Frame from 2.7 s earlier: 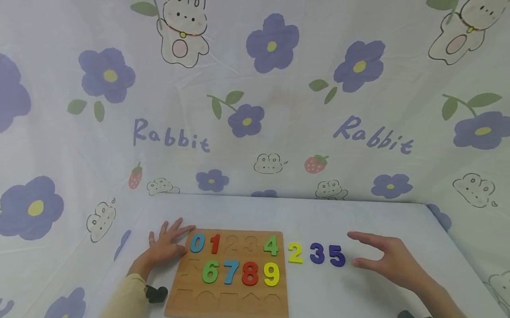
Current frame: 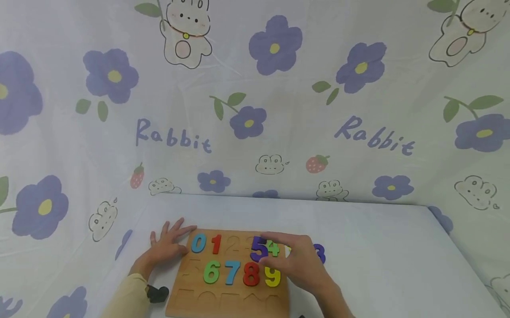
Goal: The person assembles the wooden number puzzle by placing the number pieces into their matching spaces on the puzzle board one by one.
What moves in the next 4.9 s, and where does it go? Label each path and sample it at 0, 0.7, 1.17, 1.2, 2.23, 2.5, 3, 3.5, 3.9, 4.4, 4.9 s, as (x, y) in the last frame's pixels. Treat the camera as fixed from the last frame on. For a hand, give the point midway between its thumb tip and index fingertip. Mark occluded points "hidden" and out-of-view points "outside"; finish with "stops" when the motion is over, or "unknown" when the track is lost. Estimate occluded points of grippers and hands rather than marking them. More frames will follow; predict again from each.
purple number 5 piece: (259, 249) (197, 259) (193, 270) stops
right hand: (263, 238) (205, 250) (199, 258) (199, 259) (200, 259) (211, 251) (257, 245) (304, 242) (318, 243) stops

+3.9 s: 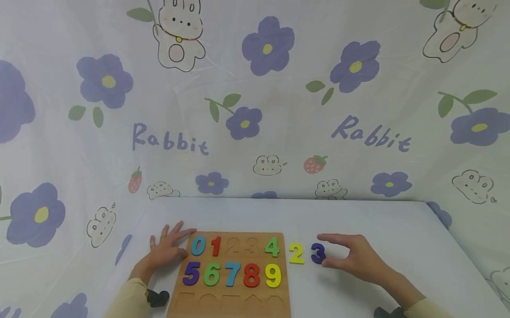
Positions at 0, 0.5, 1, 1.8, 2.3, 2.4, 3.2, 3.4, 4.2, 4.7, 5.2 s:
purple number 3 piece: (318, 254) (318, 254) (319, 252) (318, 252) (309, 242) (304, 237) (260, 233) (254, 235) (252, 246) stops
right hand: (317, 242) (318, 243) (317, 243) (317, 243) (309, 233) (304, 230) (264, 224) (259, 227) (255, 237) (253, 239) (264, 226)

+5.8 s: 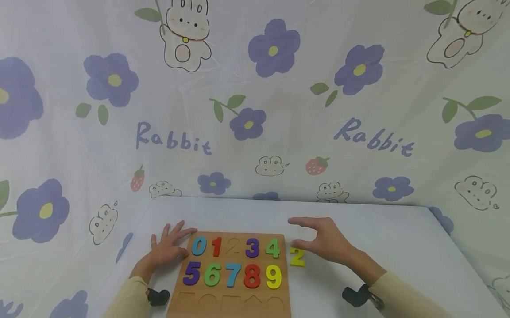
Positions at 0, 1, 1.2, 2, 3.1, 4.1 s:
yellow number 2 piece: (297, 256) (297, 255) (296, 254) (286, 237) (232, 240) (232, 248)
right hand: (290, 226) (296, 244) (296, 245) (286, 229) (236, 231) (236, 238)

